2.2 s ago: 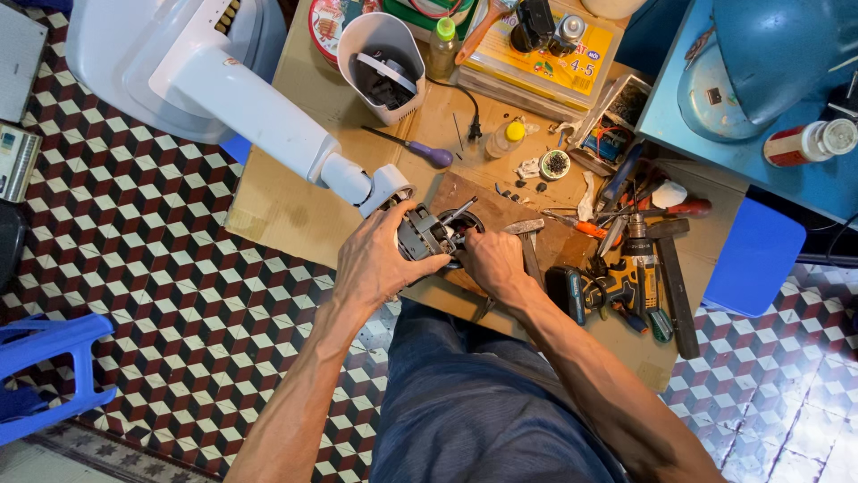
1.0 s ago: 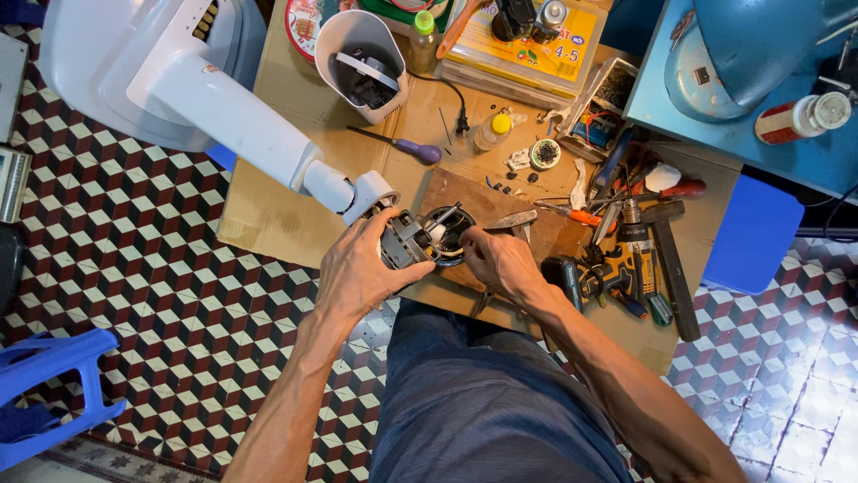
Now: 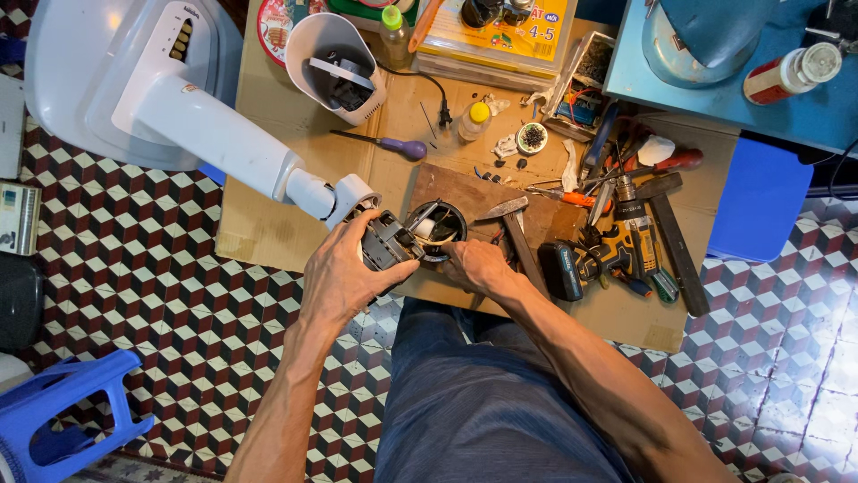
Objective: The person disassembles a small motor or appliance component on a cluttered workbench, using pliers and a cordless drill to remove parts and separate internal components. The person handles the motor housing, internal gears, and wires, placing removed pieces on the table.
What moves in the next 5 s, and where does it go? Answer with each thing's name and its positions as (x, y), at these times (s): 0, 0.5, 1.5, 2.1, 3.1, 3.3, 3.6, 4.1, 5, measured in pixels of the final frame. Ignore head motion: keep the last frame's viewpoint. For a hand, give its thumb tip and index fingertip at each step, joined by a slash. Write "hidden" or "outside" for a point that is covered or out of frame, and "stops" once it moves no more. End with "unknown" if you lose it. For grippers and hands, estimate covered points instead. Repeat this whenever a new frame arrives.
grey fan motor with metal shaft: (387, 243) (388, 238) (374, 228) (374, 229) (377, 229) (381, 231) (382, 228) (391, 223) (392, 223)
left hand: (415, 269)/(378, 214) (415, 267)/(377, 210) (400, 240)/(361, 192) (400, 242)/(362, 191) (400, 239)/(363, 192) (406, 242)/(367, 194) (407, 242)/(368, 194) (414, 237)/(373, 189) (415, 239)/(376, 189)
right hand: (447, 266)/(453, 252) (462, 273)/(459, 254) (456, 265)/(454, 247) (436, 233)/(454, 235) (446, 265)/(447, 257) (450, 273)/(451, 259) (455, 273)/(450, 255) (448, 256)/(453, 255) (477, 256)/(474, 248)

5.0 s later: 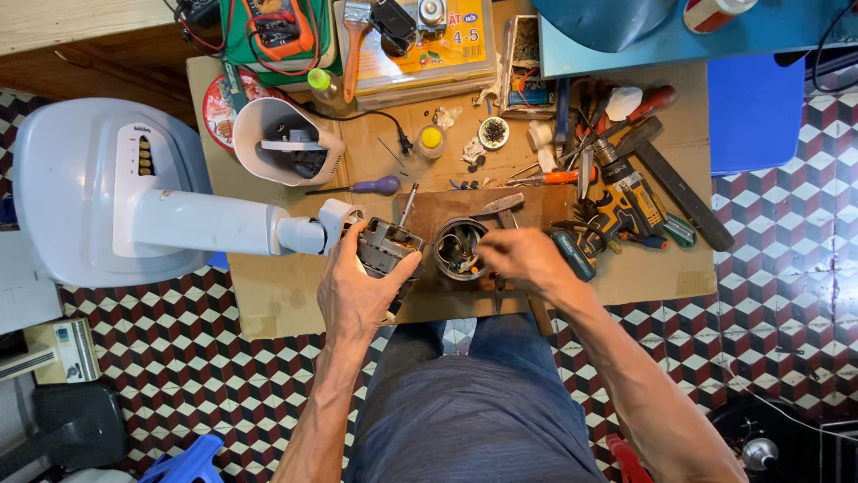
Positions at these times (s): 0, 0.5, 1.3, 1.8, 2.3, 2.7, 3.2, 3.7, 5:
round black metal container: (463, 250) (463, 250) (463, 250) (463, 250) (463, 250) (463, 250) (463, 250) (463, 250) (445, 244)
small grey piece of sandpaper: hidden hidden hidden hidden hidden hidden (472, 261) (475, 271) (450, 229)
left hand: (415, 259)/(364, 223) (417, 266)/(368, 228) (416, 269)/(366, 231) (416, 271)/(367, 232) (414, 269)/(365, 231) (416, 271)/(365, 232) (410, 269)/(361, 232) (408, 269)/(357, 228) (414, 282)/(363, 241)
right hand: (483, 253)/(478, 245) (462, 257)/(454, 247) (471, 265)/(469, 263) (462, 264)/(470, 265) (458, 254)/(462, 247) (473, 250)/(472, 255) (470, 261)/(477, 239) (486, 262)/(491, 255) (457, 248)/(454, 220)

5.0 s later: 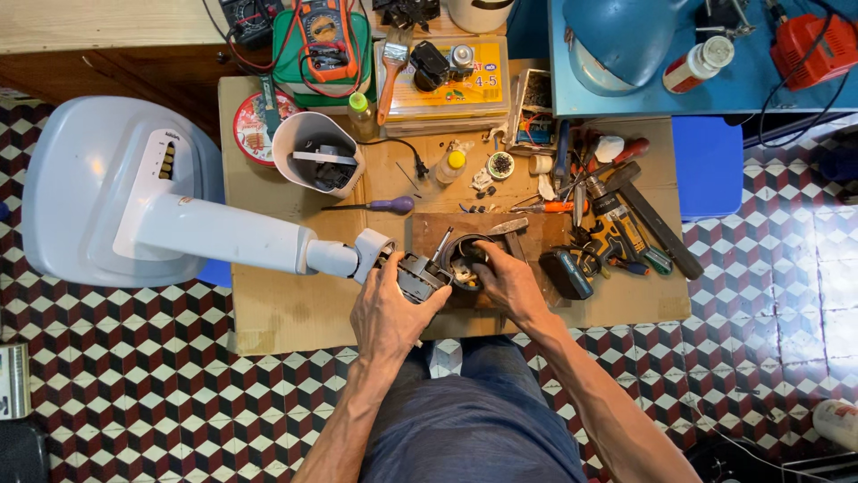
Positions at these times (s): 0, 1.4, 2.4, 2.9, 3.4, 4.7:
grey fan motor with metal shaft: (420, 278) (452, 266) stops
small grey piece of sandpaper: (472, 251) (496, 257) (473, 227) (467, 227) (475, 217) (471, 231)
left hand: (447, 294)/(397, 254) (476, 276)/(429, 244) (482, 273)/(434, 240) (481, 274)/(432, 242) stops
right hand: (478, 268)/(476, 243) (510, 267)/(500, 256) (466, 233)/(478, 243) (463, 231)/(478, 243) (469, 228)/(481, 238) (464, 233)/(482, 247)

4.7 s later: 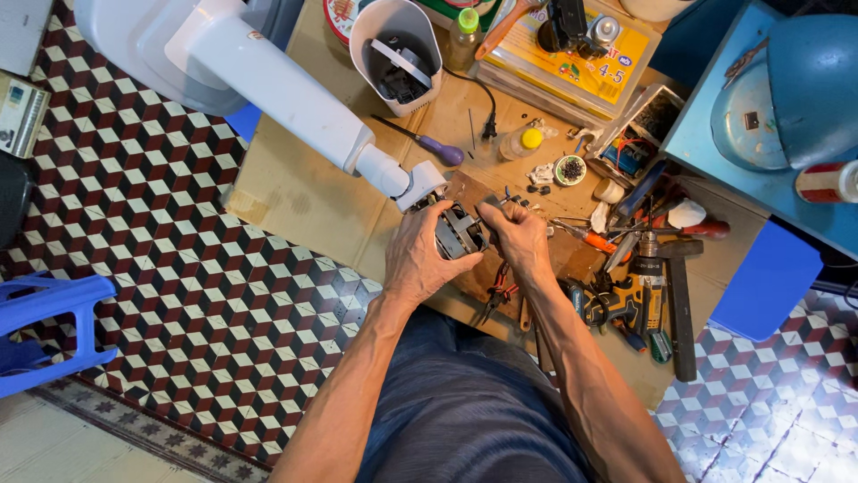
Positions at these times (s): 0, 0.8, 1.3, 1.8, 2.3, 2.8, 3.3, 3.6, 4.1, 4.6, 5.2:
grey fan motor with metal shaft: (459, 232) (459, 232) (460, 232) (458, 228) (459, 227) (462, 228) (465, 226) (459, 230) (435, 240) (446, 236) (466, 229)
small grey piece of sandpaper: (491, 207) (491, 209) (493, 206) (491, 201) (521, 242) (506, 185) (509, 185) (512, 182) (489, 193) (497, 186) (510, 228)
left hand: (477, 258)/(447, 203) (479, 255)/(449, 201) (480, 256)/(449, 201) (478, 254)/(449, 200) (480, 252)/(450, 196) (481, 253)/(452, 198) (483, 253)/(454, 196) (477, 263)/(442, 188) (441, 293)/(389, 227) (439, 279)/(405, 208) (489, 256)/(458, 195)
right hand: (483, 205)/(492, 228) (483, 206)/(492, 223) (486, 208)/(491, 225) (484, 205)/(488, 220) (513, 231)/(510, 244) (501, 200)/(493, 205) (500, 199)/(494, 207) (506, 201)/(495, 200) (497, 202)/(488, 208) (495, 194)/(488, 204) (515, 238)/(504, 241)

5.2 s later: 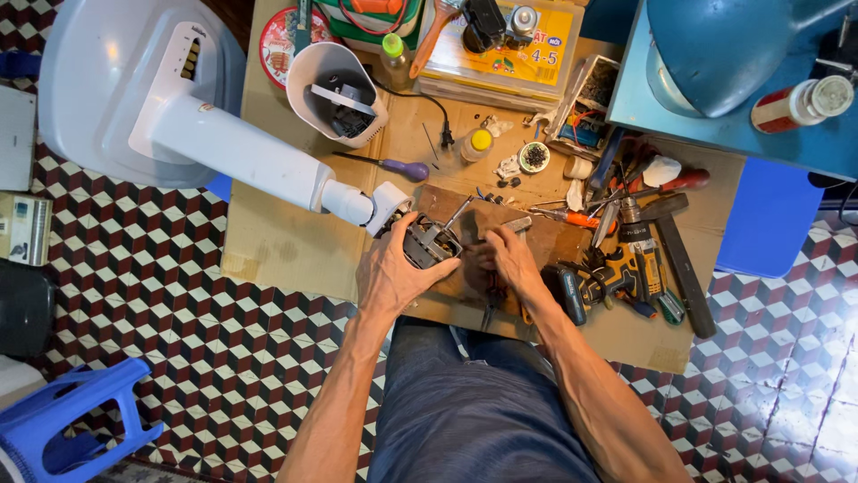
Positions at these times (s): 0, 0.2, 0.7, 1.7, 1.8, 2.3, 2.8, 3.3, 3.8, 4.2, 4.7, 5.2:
red-handled needle-nose pliers: (492, 294) (490, 286) (491, 274) (483, 212) (485, 214) (488, 212) (490, 216) (495, 210) (493, 213) (480, 234) stops
right hand: (491, 235)/(483, 239) (498, 295)/(482, 272) (502, 285)/(492, 256) (475, 227)/(475, 206) (476, 225)/(476, 213) (488, 230)/(512, 239) (476, 228)/(477, 217) (486, 227)/(508, 229) (478, 226)/(494, 224) (476, 246)/(489, 243) (477, 249)/(499, 255) (465, 257)/(498, 270)

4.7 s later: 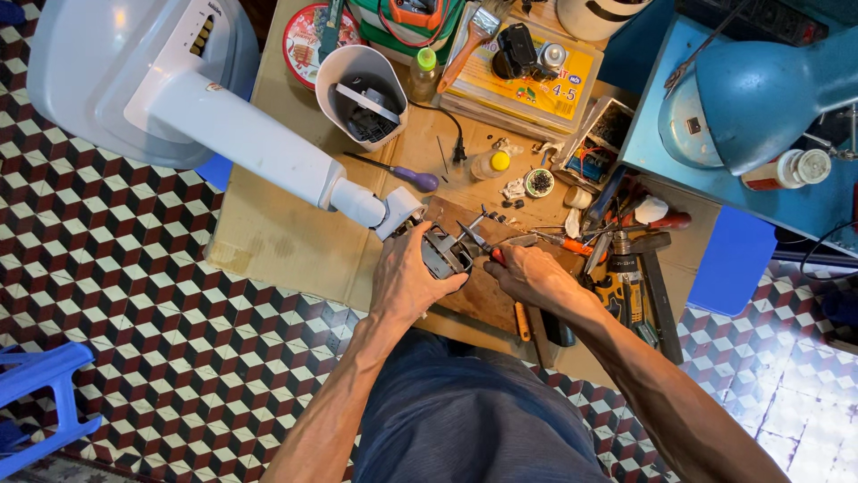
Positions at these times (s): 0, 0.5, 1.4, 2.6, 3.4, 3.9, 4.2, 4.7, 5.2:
red-handled needle-nose pliers: (489, 250) (485, 254) (487, 253) (491, 260) (486, 245) (488, 252) (491, 264) (501, 266) hidden
left hand: (462, 279)/(426, 222) (459, 280)/(425, 225) (462, 281)/(423, 222) (464, 287)/(430, 233) (468, 292)/(431, 237) (465, 288)/(429, 233) (467, 286)/(430, 233) (469, 288)/(435, 237) (467, 291)/(438, 240)
right hand: (487, 264)/(506, 271) (474, 271)/(504, 286) (478, 264)/(486, 257) (477, 270)/(488, 262) (494, 263)/(521, 270) (479, 268)/(519, 283) (477, 283)/(495, 282) (494, 280)/(504, 291) (473, 262)/(488, 259)

